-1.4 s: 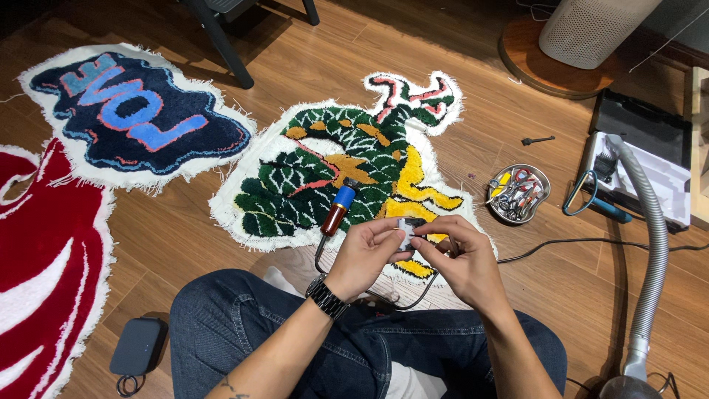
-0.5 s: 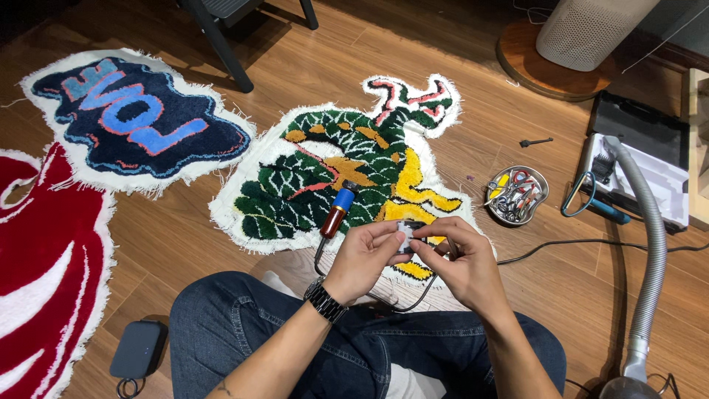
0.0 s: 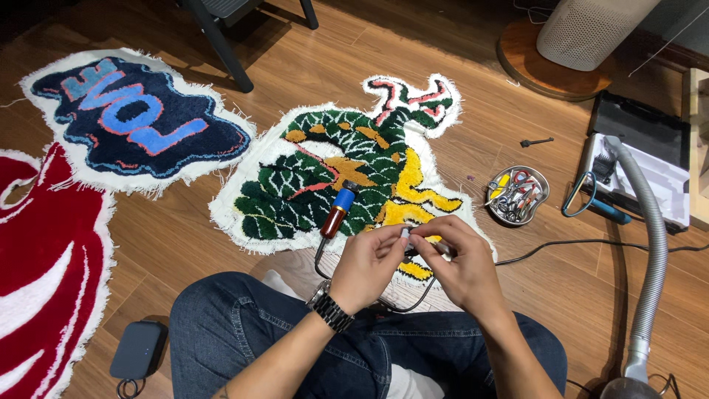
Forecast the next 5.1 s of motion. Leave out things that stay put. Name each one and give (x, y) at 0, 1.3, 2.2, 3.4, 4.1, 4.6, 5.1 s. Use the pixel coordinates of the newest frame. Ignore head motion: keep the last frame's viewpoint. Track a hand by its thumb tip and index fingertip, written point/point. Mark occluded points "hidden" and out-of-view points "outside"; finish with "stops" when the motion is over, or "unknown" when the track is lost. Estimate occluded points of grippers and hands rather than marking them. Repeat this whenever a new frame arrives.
small metal scissors: (446, 250) (438, 260) (433, 257) (457, 238) (470, 247) (456, 257) (463, 229)
left hand: (407, 241)/(412, 226) (409, 237)/(420, 229) (399, 242)/(411, 231) (400, 241)/(404, 223) (408, 236)/(406, 229) (397, 232)/(404, 212) (397, 231)/(399, 220)
right hand: (412, 239)/(411, 233) (420, 241)/(421, 240) (415, 242)/(415, 240) (415, 252)/(408, 244) (418, 250)/(420, 243) (433, 244)/(438, 229) (467, 215)/(459, 204)

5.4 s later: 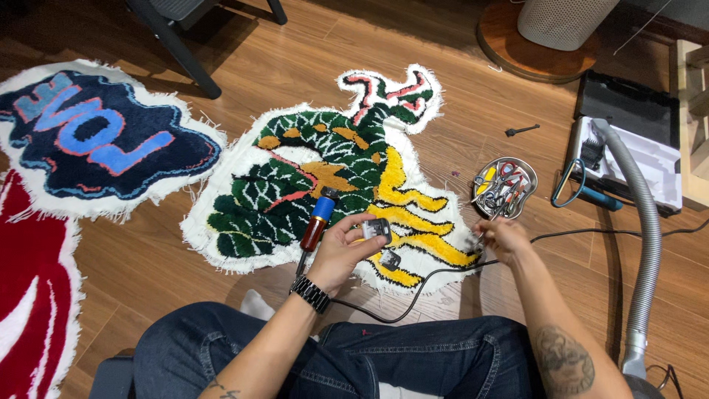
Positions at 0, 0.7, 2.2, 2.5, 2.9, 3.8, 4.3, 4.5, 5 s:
red and blue electric clipper: (319, 218) (319, 218) (332, 223) (333, 224) (377, 216) (433, 220) (533, 223) (523, 213) (475, 158)
black and silver clipper blade head: (377, 231) (365, 232) (313, 218) (310, 212) (341, 213) (368, 193) (364, 224) (376, 216) (378, 180)
small metal scissors: (481, 241) hidden hidden (501, 197) (501, 197) (501, 197) (501, 197) hidden hidden
spare metal clipper blade: (390, 260) (390, 260) hidden hidden hidden (415, 204) (511, 210) hidden hidden
left hand: (387, 240)/(375, 217) (371, 241)/(368, 222) (304, 223)/(303, 220) (302, 216)/(302, 215) (332, 215)/(332, 214) (360, 196)/(361, 193) (358, 217)/(361, 216) (369, 211)/(373, 207) (364, 179)/(373, 165)
right hand: (481, 223)/(484, 222) (455, 216)/(461, 206) (339, 224)/(351, 222) (319, 221)/(346, 216) (353, 210)/(365, 204) (408, 205)/(416, 209) (520, 208)/(554, 220) (509, 191)/(518, 198) (456, 173)/(476, 123)

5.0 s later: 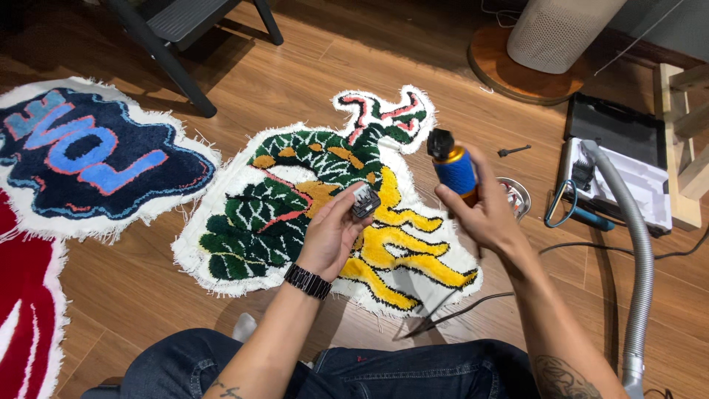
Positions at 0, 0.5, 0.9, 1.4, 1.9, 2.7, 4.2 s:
red and blue electric clipper: (458, 177) (414, 211) (413, 217) (425, 226) (425, 225) (419, 233) (382, 239)
black and silver clipper blade head: (364, 201) (364, 187) (367, 187) (394, 198) (391, 198) (383, 202) (407, 208)
left hand: (351, 200)/(359, 186) (348, 197)/(356, 170) (359, 205)/(359, 164) (396, 233)/(378, 174) (398, 230)/(381, 175) (396, 232)/(373, 177) (408, 238)/(395, 194)
right hand: (440, 192)/(457, 143) (418, 236)/(411, 185) (411, 239)/(409, 185) (408, 250)/(417, 197) (408, 252)/(413, 195) (405, 261)/(404, 205) (409, 235)/(416, 190)

